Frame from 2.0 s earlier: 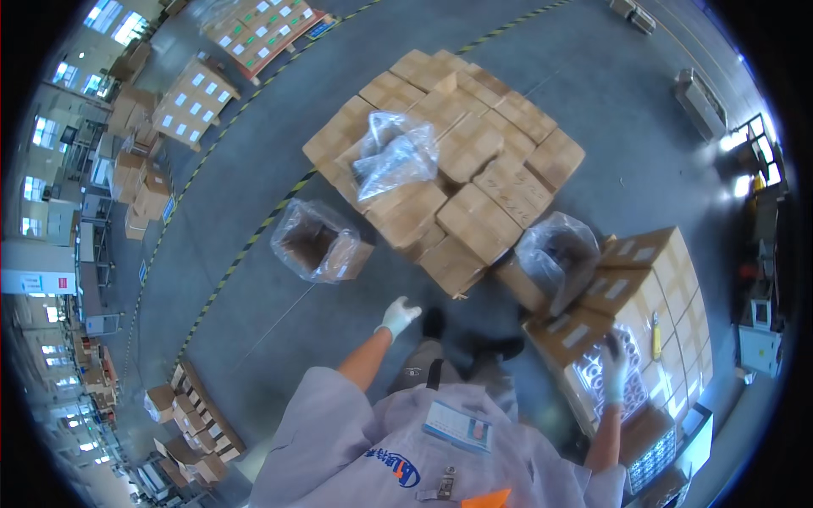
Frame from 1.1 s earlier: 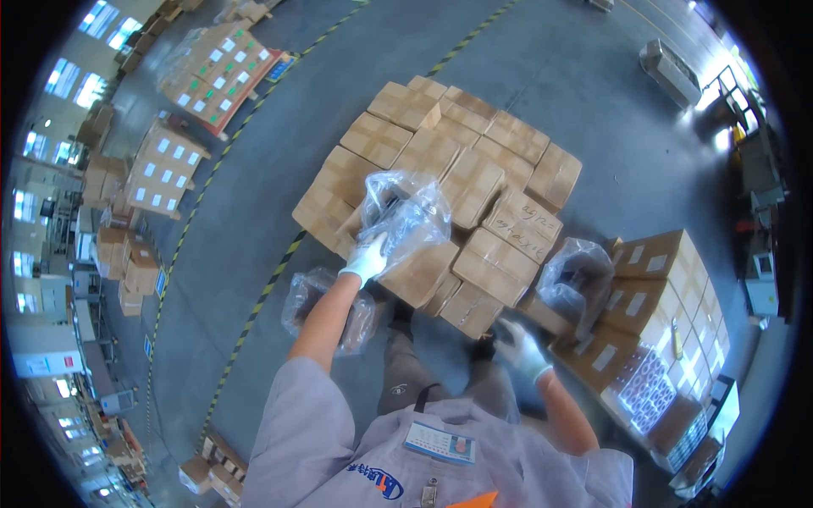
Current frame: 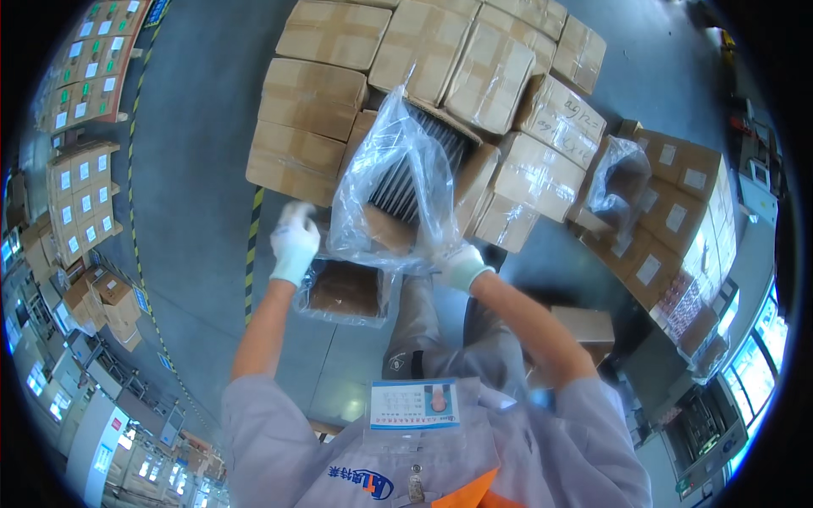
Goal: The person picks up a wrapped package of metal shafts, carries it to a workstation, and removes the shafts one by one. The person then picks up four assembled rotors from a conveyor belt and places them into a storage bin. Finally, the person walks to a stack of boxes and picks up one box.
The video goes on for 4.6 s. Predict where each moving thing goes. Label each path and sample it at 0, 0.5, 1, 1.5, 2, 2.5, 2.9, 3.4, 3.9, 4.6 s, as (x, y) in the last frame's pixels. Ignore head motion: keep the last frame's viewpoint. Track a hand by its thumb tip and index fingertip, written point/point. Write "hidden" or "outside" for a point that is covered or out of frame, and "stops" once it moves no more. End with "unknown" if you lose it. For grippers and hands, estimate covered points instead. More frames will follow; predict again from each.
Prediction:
plastic-lined cardboard box of metal shafts: (406, 184) (412, 180) (418, 181) (418, 181) (409, 174) (415, 162) (409, 166) (419, 171) (423, 169) (431, 209)
left hand: (307, 218)/(309, 208) (355, 177)/(326, 143) (359, 107)/(357, 100) (380, 78)/(380, 75) (354, 91)/(365, 71) (365, 142)/(350, 96) (312, 233)/(316, 219) (346, 229)/(342, 219) (340, 221)/(336, 213) (397, 135)/(409, 117)
right hand: (439, 271)/(434, 258) (435, 231)/(452, 188) (527, 156)/(525, 154) (489, 128)/(488, 125) (468, 117)/(473, 117) (464, 110)/(470, 78) (444, 136)/(432, 106) (461, 111)/(463, 102) (479, 134)/(480, 127) (472, 281)/(472, 274)

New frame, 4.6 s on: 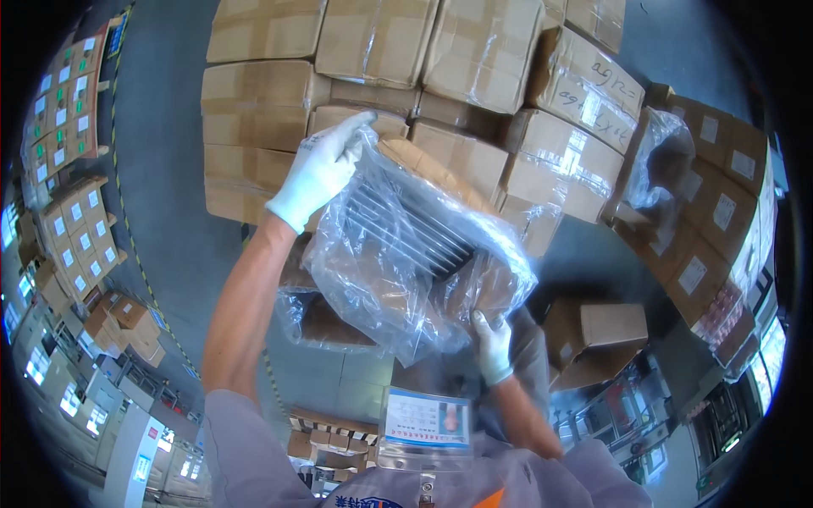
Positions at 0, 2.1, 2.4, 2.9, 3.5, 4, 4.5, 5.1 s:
plastic-lined cardboard box of metal shafts: (413, 241) (409, 222) (391, 223) (407, 222) (412, 195) (410, 202) (414, 222) (408, 202)
left hand: (351, 141)/(365, 111) (317, 182)/(315, 172) (303, 230)/(313, 224) (327, 254)/(308, 236) (389, 265)/(384, 259) (403, 268)/(397, 258) (414, 309)/(395, 292) (428, 306)/(424, 301)
right hand: (480, 315)/(481, 303) (404, 123)/(415, 114) (404, 125)/(409, 107) (472, 141)/(463, 122) (524, 193)/(526, 185) (513, 213)/(505, 216) (512, 242)/(509, 236) (556, 222)/(568, 199)

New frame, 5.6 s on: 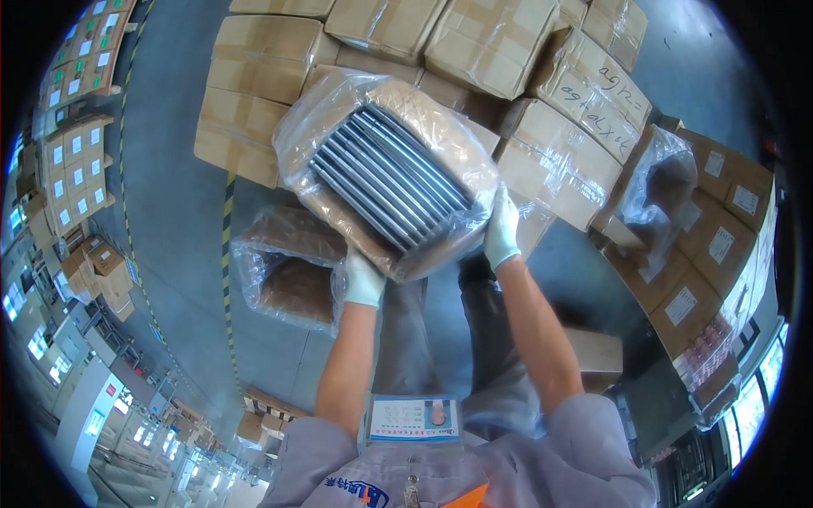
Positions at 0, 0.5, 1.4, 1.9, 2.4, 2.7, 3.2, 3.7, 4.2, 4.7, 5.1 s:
plastic-lined cardboard box of metal shafts: (387, 175) (392, 181) (419, 227) (424, 227) (427, 251) (428, 258) (423, 253) (437, 273) (528, 376) (609, 419) (630, 426)
left hand: (349, 233)/(367, 221) (315, 214)/(347, 198) (355, 242)/(372, 233) (358, 236)/(384, 226) (371, 254)/(386, 242) (378, 264)/(396, 254) (368, 260)/(386, 254) (386, 290)/(400, 287) (512, 342)/(511, 329) (650, 401)/(634, 391) (671, 400)/(659, 397)
right hand: (505, 185)/(488, 184) (471, 142)/(476, 146) (507, 233)/(492, 235) (496, 195)/(482, 207) (496, 234)/(483, 232) (492, 236)/(480, 231) (494, 232)/(477, 230) (511, 297)/(495, 285) (551, 421)/(543, 395) (579, 446)/(583, 425) (598, 456)/(600, 439)

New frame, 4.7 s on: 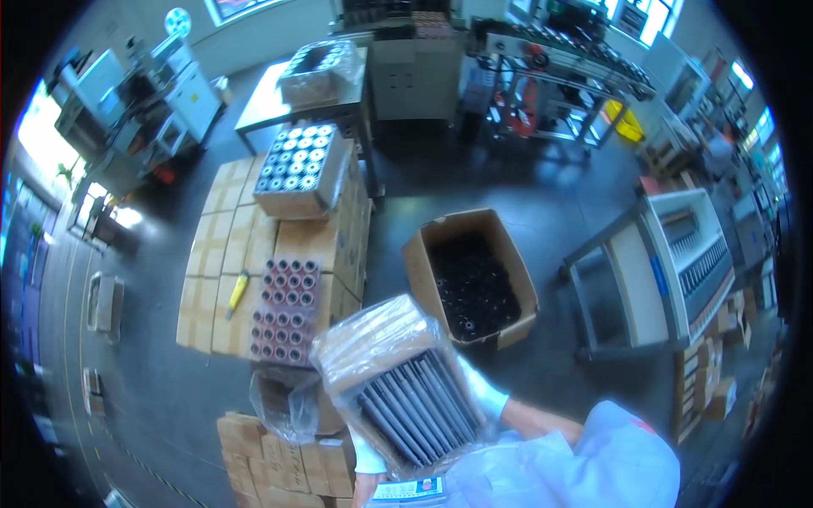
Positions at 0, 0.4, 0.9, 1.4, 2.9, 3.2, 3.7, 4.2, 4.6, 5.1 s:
plastic-lined cardboard box of metal shafts: (401, 391) (398, 324) (418, 240) (436, 168) (420, 62) (396, 54) (370, 48) (361, 43) (363, 37) (344, 39)
left hand: (346, 419)/(364, 404) (339, 325)/(356, 320) (367, 211)/(381, 213) (395, 147)/(408, 153) (383, 56)/(396, 67) (364, 52)/(369, 62) (337, 49)/(346, 60) (334, 43)/(342, 49) (336, 36)/(345, 44) (319, 43)/(327, 49)
right hand: (454, 368)/(442, 362) (457, 316)/(449, 309) (471, 249)/(463, 248) (477, 178)/(473, 183) (449, 64)/(440, 69) (421, 54)/(415, 62) (391, 43)/(385, 49) (384, 36)/(380, 46) (389, 29)/(385, 38) (370, 30)/(364, 40)

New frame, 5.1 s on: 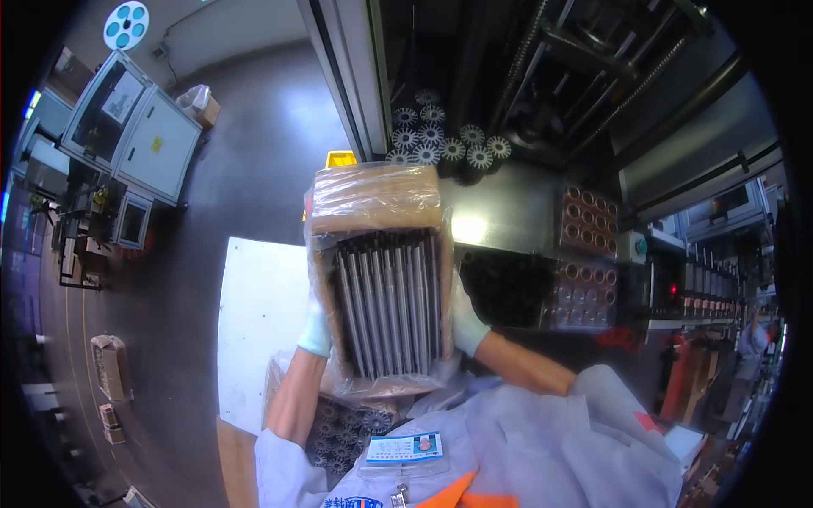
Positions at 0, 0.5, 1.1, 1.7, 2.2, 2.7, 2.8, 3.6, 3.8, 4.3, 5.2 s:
plastic-lined cardboard box of metal shafts: (384, 287) (381, 308) (386, 309) (390, 309) (391, 306) (389, 305) (389, 305) (387, 312) (386, 314) (387, 313) (387, 320)
left hand: (321, 266)/(343, 267) (336, 289)/(350, 291) (342, 290)/(351, 290) (338, 285)/(336, 283) (314, 251)/(308, 242) (356, 216)/(354, 226) (356, 216)/(355, 230) (355, 226)/(351, 244) (356, 227)/(351, 246) (358, 226)/(354, 243) (369, 234)/(357, 233)
right hand: (455, 268)/(434, 269) (443, 296)/(420, 297) (437, 301)/(415, 302) (448, 305)/(425, 311) (449, 330)/(452, 324) (431, 217)/(439, 218) (428, 218)/(433, 221) (418, 232)/(417, 228) (419, 238)/(418, 230) (421, 238)/(415, 230) (418, 245)/(404, 241)

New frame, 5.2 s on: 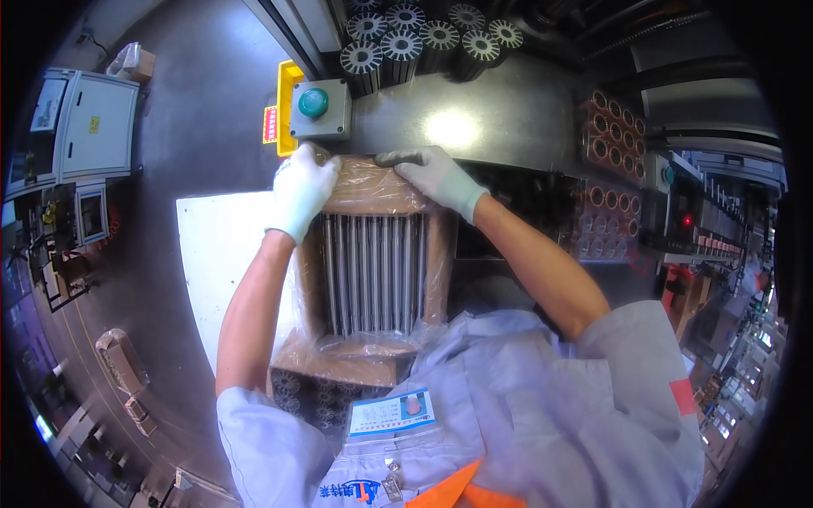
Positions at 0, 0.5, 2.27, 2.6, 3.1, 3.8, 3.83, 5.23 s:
left hand: (333, 160)/(318, 160) (351, 219)/(343, 170) (297, 189)/(291, 172) (296, 227)/(263, 200) (367, 361)/(363, 353) (345, 361)/(338, 352) (340, 359)/(332, 350) (257, 285)/(261, 273)
right hand: (400, 167)/(382, 161) (396, 168)/(378, 166) (416, 188)/(406, 171) (429, 231)/(414, 207) (433, 350)/(419, 350) (448, 359)/(436, 359) (449, 358)/(437, 355) (443, 311)/(438, 302)

